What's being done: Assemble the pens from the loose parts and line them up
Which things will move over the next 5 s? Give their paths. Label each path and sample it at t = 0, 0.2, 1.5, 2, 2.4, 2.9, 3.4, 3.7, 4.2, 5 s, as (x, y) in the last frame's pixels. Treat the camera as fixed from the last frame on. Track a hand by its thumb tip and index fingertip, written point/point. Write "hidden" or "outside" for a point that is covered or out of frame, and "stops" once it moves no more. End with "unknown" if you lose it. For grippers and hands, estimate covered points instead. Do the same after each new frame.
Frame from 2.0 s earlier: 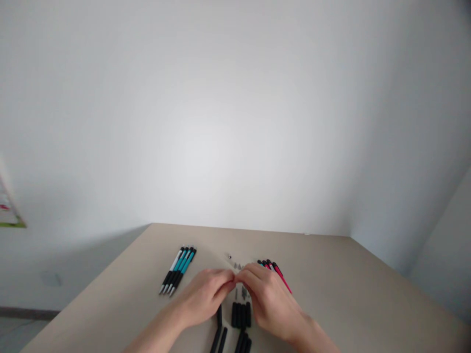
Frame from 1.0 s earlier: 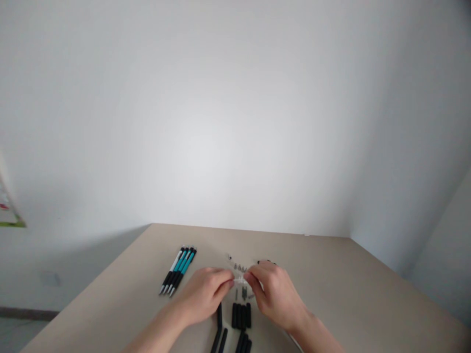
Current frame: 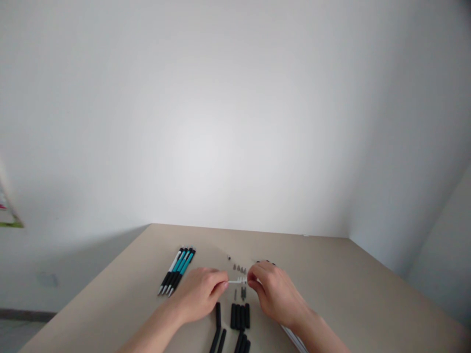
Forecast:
thin black pen tube: (247, 346) (247, 346) hidden (253, 279) (253, 272) (249, 276) (239, 284) stops
left hand: (226, 282)/(223, 295) (226, 283)/(223, 297) (226, 279)/(224, 294) (225, 277)/(220, 292) (226, 278)/(221, 292) (229, 280)/(229, 289) (231, 288)/(230, 290) (231, 291)/(229, 292) (230, 289)/(227, 295) (229, 284)/(231, 290)
right hand: (255, 281)/(251, 286) (253, 283)/(248, 287) outside (257, 287)/(254, 290) (252, 274)/(249, 275) (246, 278)/(242, 278) (238, 282)/(239, 299) (236, 286)/(235, 296) (242, 280)/(247, 304) (241, 279)/(250, 305)

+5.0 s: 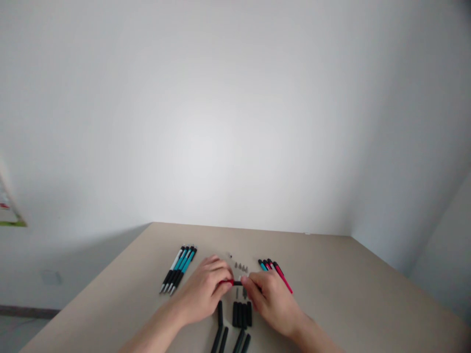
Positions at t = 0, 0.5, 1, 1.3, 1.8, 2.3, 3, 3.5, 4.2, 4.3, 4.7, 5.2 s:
red pen barrel: (230, 281) (225, 283) (227, 284) (222, 275) (224, 269) hidden hidden hidden hidden hidden hidden (221, 283)
thin black pen tube: (238, 283) (237, 283) (236, 284) (236, 273) (234, 268) (232, 267) (231, 268) (229, 270) (232, 268) (231, 269) (234, 275) (236, 282)
black rubber pen grip: (249, 314) (249, 314) (249, 314) (249, 314) (249, 314) (249, 314) (249, 314) (249, 314) (246, 282) (248, 276) (249, 274) (250, 280)
left hand: (230, 282)/(232, 288) (231, 285)/(234, 284) (230, 284)/(230, 290) (229, 277)/(226, 281) (227, 268)/(226, 276) (226, 268)/(223, 281) (225, 268)/(221, 284) (225, 268)/(222, 284) (226, 268)/(223, 282) (226, 268)/(223, 282) (229, 275)/(224, 289) (231, 286)/(227, 293)
right hand: (243, 277)/(252, 304) (243, 278)/(253, 303) (241, 279)/(252, 303) (251, 263)/(253, 284) (257, 270)/(243, 270) (255, 271)/(245, 272) (255, 277)/(250, 282) (258, 316)/(247, 312) (254, 296)/(244, 276) (257, 288)/(243, 271) (257, 283)/(240, 273) (258, 288)/(243, 281)

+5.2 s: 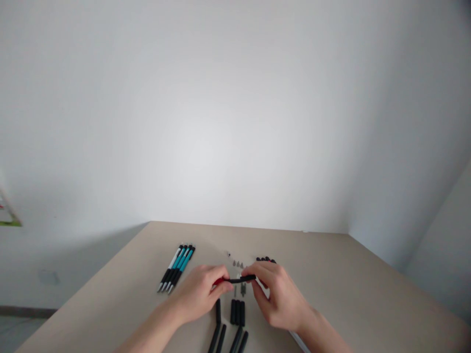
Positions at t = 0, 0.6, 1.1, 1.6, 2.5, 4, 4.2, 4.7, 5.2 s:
black rubber pen grip: (248, 278) (234, 284) (228, 267) (228, 269) (229, 269) (233, 278) stops
silver cone pen tip: (246, 269) (246, 269) (246, 269) (246, 269) (249, 270) (239, 277) stops
left hand: (229, 284)/(225, 292) (232, 294)/(227, 291) (228, 270)/(227, 278) (226, 268)/(220, 285) (228, 271)/(225, 282) (230, 277)/(222, 294) stops
right hand: (256, 286)/(241, 279) (243, 290)/(230, 284) (256, 264)/(248, 262) (254, 271)/(243, 273) (254, 270)/(250, 272) (240, 281)/(235, 283) stops

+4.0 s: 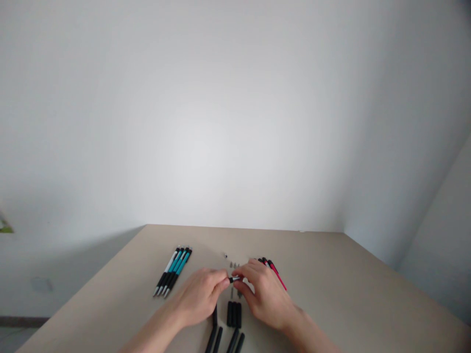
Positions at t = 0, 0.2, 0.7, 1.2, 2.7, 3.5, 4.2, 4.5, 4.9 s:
red pen barrel: hidden hidden hidden hidden (228, 262) (228, 268) (222, 260) (205, 266) (207, 273)
black rubber pen grip: (232, 279) (231, 280) (231, 282) (232, 282) (249, 261) (249, 266) (238, 268) (202, 290) (202, 299)
silver cone pen tip: (238, 278) (236, 280) (236, 282) (237, 281) hidden hidden hidden (201, 307) (200, 317)
left hand: (228, 279)/(221, 296) (229, 279)/(221, 296) (229, 280)/(221, 297) (230, 280)/(223, 298) (216, 255)/(209, 275) (220, 258)/(210, 287) (215, 252)/(211, 256) (211, 249)/(206, 238) (215, 254)/(212, 243)
right hand: (238, 282)/(234, 285) (239, 282)/(235, 286) (241, 283)/(237, 286) (240, 285)/(236, 287) (261, 258)/(263, 273) (260, 261)/(270, 280) (246, 272)/(257, 290) stops

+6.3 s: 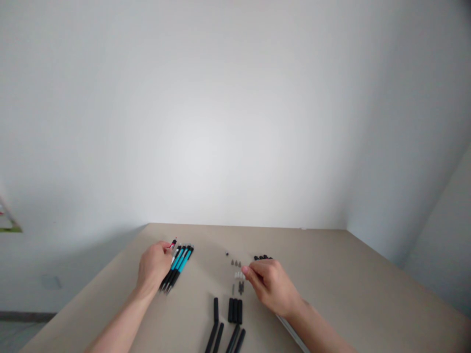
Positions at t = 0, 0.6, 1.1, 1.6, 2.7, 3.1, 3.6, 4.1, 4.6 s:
red pen barrel: (171, 246) hidden hidden hidden (166, 263) stops
teal pen barrel: (261, 269) (261, 269) (261, 269) (260, 264) (224, 259) (221, 267) (224, 269) (225, 273) (219, 265)
small white plastic pen insert: (243, 275) (243, 275) (243, 275) (243, 275) (243, 275) (245, 274) (240, 266) hidden hidden
left hand: (168, 250)/(172, 248) (177, 250)/(172, 252) (184, 256)/(175, 250) (184, 256)/(175, 250) (219, 263)/(223, 271) (221, 268)/(224, 270) (220, 272)/(220, 273) (223, 280)/(226, 280) (222, 274)/(222, 280)
right hand: (244, 267)/(257, 289) (288, 250)/(283, 253) (276, 258)/(277, 265) (268, 268)/(268, 272) (248, 272)/(246, 271) (251, 271)/(248, 276) (242, 266)/(239, 270) (241, 268)/(234, 267) (271, 283)/(266, 289)

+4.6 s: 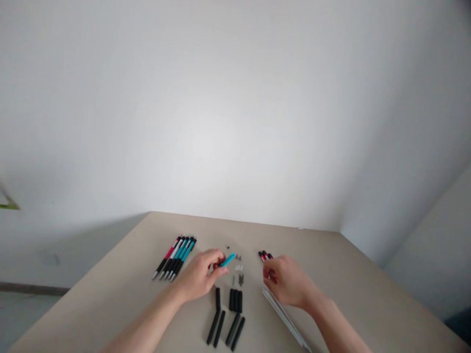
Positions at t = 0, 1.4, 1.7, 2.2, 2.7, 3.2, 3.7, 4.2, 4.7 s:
teal pen barrel: (227, 261) (227, 271) (228, 265) (229, 273) (229, 271) (227, 269) (228, 270) hidden hidden
white ink refill: (283, 316) (242, 283) (258, 266) (252, 275) (247, 274) (236, 268) (236, 269) (236, 269) (231, 262)
left hand: (226, 268)/(225, 272) (224, 268)/(232, 274) (225, 269)/(231, 274) (234, 275)/(230, 285) (232, 272)/(232, 279) (229, 271)/(231, 278) (229, 272)/(236, 275) (229, 269)/(226, 280) (225, 264)/(219, 277)
right hand: (271, 278)/(266, 283) (246, 272)/(241, 272) (249, 267)/(245, 280) (239, 275)/(235, 277) (238, 272)/(239, 278) (242, 266)/(240, 273) (243, 268)/(241, 278) (240, 272)/(237, 273) (249, 283)/(244, 277)

